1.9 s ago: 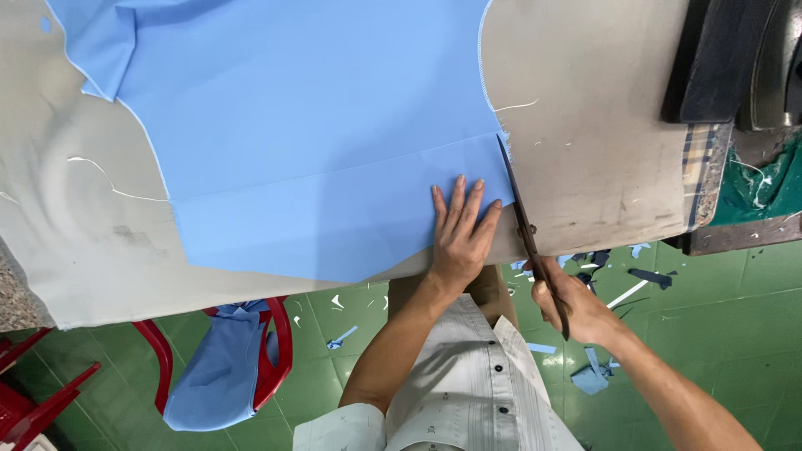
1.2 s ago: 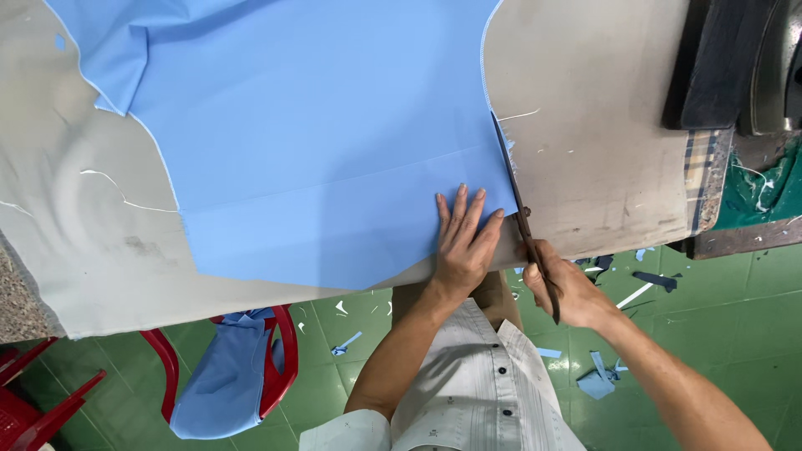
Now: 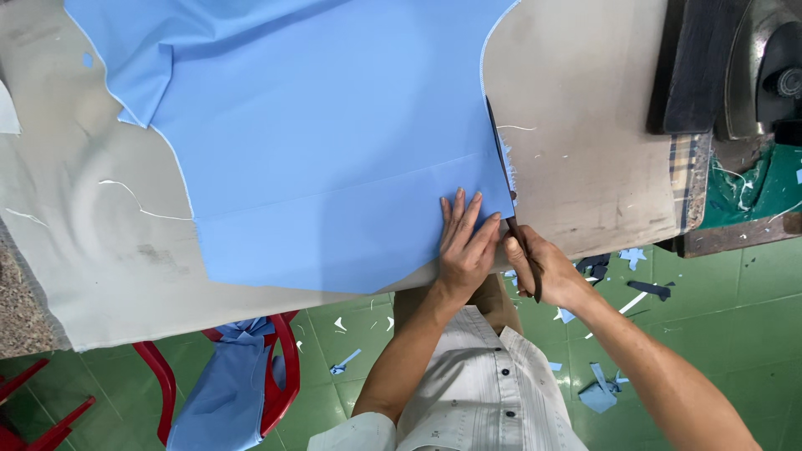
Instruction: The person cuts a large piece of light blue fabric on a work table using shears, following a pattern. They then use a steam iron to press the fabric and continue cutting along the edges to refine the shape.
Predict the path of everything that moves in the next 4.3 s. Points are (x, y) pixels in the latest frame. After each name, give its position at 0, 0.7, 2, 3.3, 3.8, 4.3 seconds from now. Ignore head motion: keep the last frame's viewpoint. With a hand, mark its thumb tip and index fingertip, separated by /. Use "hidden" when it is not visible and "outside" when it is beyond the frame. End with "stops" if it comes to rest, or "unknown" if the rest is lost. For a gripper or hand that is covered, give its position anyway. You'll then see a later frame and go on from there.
large black shears: (509, 200) (609, 273) (274, 350) (230, 325) (216, 297) (204, 286)
left hand: (494, 221)/(500, 215) (499, 229)/(502, 218) (173, 281)/(165, 276) (180, 288)/(187, 286) stops
right hand: (507, 235)/(502, 251) (585, 315)/(577, 301) (265, 404)/(278, 389) (213, 370)/(221, 366) (203, 342)/(216, 338) (198, 326)/(201, 337)

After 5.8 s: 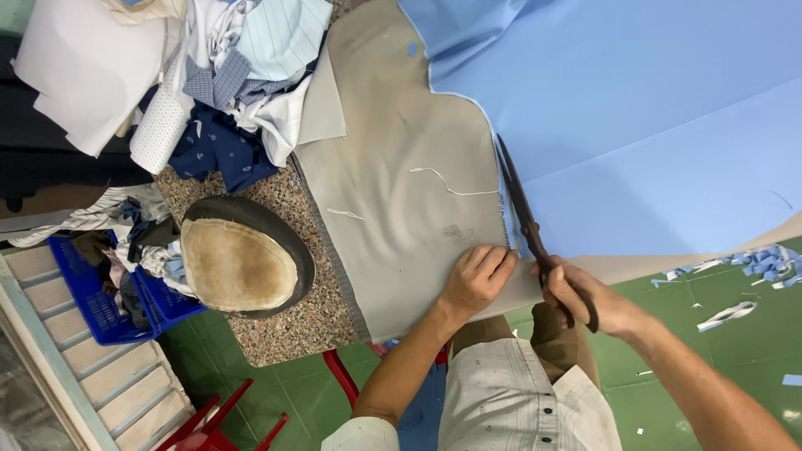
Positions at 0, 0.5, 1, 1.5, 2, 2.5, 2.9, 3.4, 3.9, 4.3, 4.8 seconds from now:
large black shears: (530, 229) (531, 216) (704, 270) outside outside (677, 334) (678, 303) (669, 293) (685, 289) (684, 286) (720, 264)
thin light blue fabric strip: (508, 219) (510, 212) (417, 190) (330, 170) stops
left hand: (514, 252)/(512, 256) (514, 254)/(512, 257) (328, 209)/(328, 206) (639, 242)/(621, 195) (702, 249)/(698, 193) (662, 259)/(692, 216) (673, 249)/(695, 242) (678, 253)/(701, 249) (681, 255)/(707, 248) stops
right hand: (552, 265)/(541, 294) (546, 250)/(547, 278) (740, 316)/(664, 298) outside outside (688, 400)/(647, 407) (655, 336)/(614, 320) (638, 316)/(612, 305) (661, 318)/(628, 306) (657, 314)/(625, 305) (689, 289)/(655, 283)

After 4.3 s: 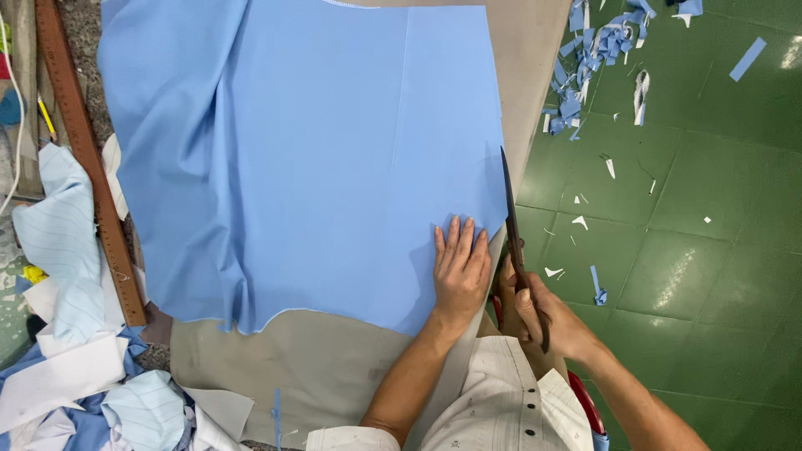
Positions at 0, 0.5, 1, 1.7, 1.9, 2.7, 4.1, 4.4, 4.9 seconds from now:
large black shears: (516, 246) (511, 217) (510, 196) (505, 168) (504, 163) (498, 138) (634, 98) (648, 75) outside
left hand: (482, 245)/(486, 231) (485, 246)/(486, 231) (485, 245)/(486, 231) (483, 244)/(486, 232) (483, 245)/(486, 232) (482, 244)/(484, 232) (505, 245)/(491, 232) (520, 236)/(504, 219) (714, 28)/outside
right hand: (518, 292)/(506, 293) (510, 261)/(499, 265) (507, 236)/(495, 245) (499, 212)/(495, 231) (495, 207)/(499, 221) (495, 177)/(492, 205) (620, 127)/(590, 145) (641, 120)/(629, 150) outside

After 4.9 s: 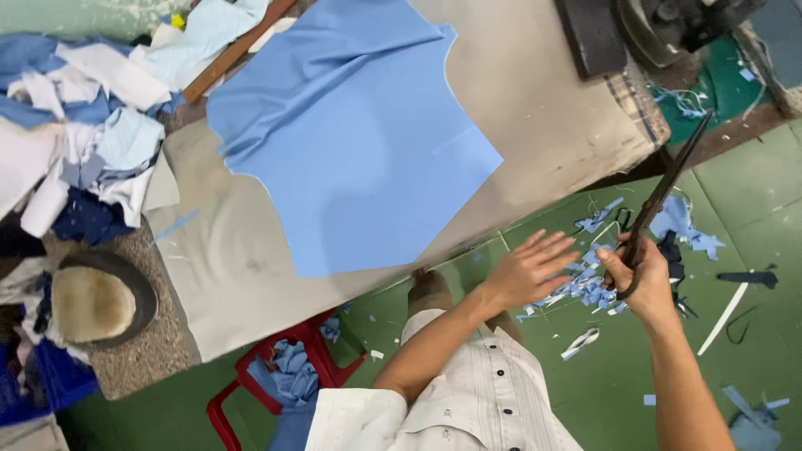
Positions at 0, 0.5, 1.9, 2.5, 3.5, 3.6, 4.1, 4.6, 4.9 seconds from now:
large black shears: (652, 207) (524, 149) (466, 241) (467, 242) (434, 250) (436, 249) (415, 252) (411, 253) (389, 256)
left hand: (570, 283)/(578, 256) (495, 180)/(463, 151) (402, 259)/(407, 256) (397, 258)/(401, 258) (403, 260)/(405, 260) stops
right hand: (600, 250)/(617, 243) (524, 194)/(534, 189) (493, 243)/(500, 250) (494, 250)/(506, 249) (457, 254)/(470, 261) (456, 253)/(474, 258) (436, 254)/(451, 263) (431, 255)/(446, 263) (406, 256)/(425, 265)

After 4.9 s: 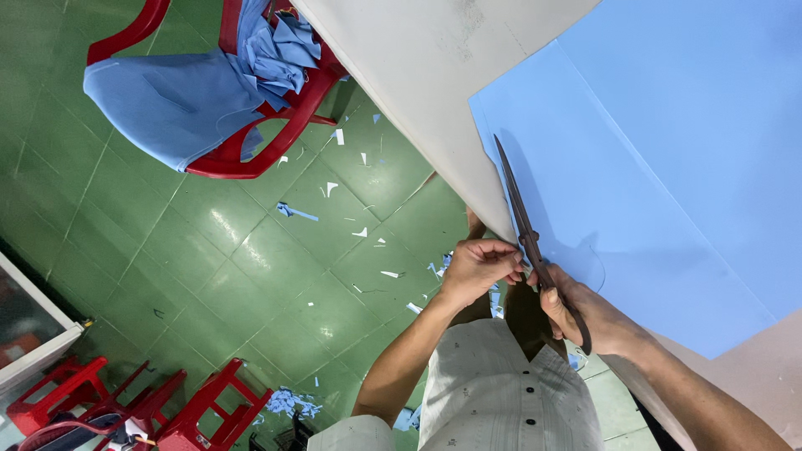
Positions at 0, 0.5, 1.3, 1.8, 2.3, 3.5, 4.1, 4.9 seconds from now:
large black shears: (529, 239) (529, 239) (524, 231) (515, 211) (513, 205) outside outside outside
thin light blue fabric strip: (514, 228) (504, 202) (484, 154) (481, 144) (481, 142) (362, 14) outside (787, 197)
left hand: (521, 257)/(521, 256) (491, 228)/(489, 226) (473, 144)/(479, 146) (477, 124)/(478, 127) (475, 122)/(478, 127) (476, 51)/(487, 43) (795, 417)/outside (786, 190)/(777, 181)
right hand: (546, 283)/(530, 295) (545, 283)/(529, 297) (542, 280)/(520, 286) (528, 257)/(512, 268) (525, 254)/(512, 264) outside/(782, 390) outside outside

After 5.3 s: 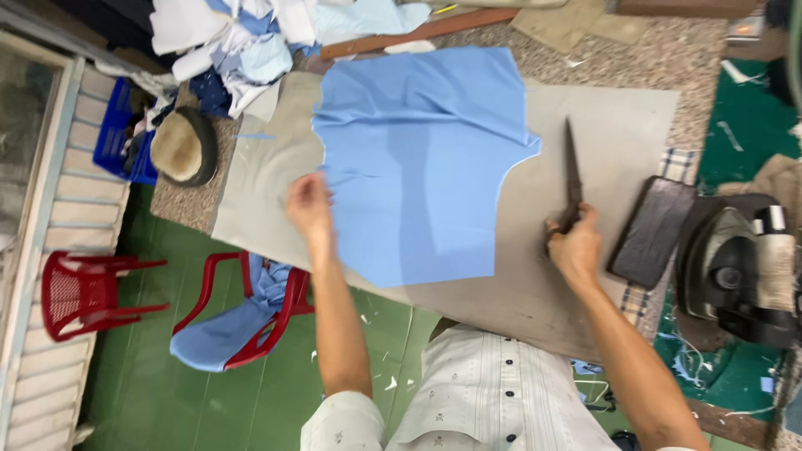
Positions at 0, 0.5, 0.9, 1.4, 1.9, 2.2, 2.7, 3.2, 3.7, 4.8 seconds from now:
large black shears: (574, 188) (571, 186) (561, 241) (581, 172) (576, 150) stops
steam iron: (739, 269) (739, 269) (739, 269) (739, 269) (739, 269) (739, 269) (742, 261) (616, 259) (449, 226) (476, 232)
dark rectangular pressing block: (652, 232) (652, 232) (652, 232) (652, 232) (652, 232) (665, 212) (608, 267) (420, 213) (403, 215) (412, 216)
thin light blue fabric strip: (332, 179) (397, 114) (451, 61) (535, 74) (535, 74) (535, 74) (535, 74) (535, 74) hidden hidden
left hand: (318, 178)/(318, 177) (308, 181)/(306, 182) (441, 62)/(438, 56) (520, 233)/(519, 214) (594, 286)/(599, 270) (725, 259)/(683, 206) (610, 295)/(627, 266) (416, 231)/(427, 209) (391, 231)/(407, 212) (409, 232)/(423, 209)
right hand: (552, 225)/(582, 209) (541, 218)/(576, 210) (524, 267)/(561, 268) (554, 206)/(580, 188) (620, 227)/(641, 205) (710, 303)/(798, 280) (747, 238)/(754, 246) (608, 241)/(650, 229) (433, 201)/(458, 208) (452, 209)/(477, 215)

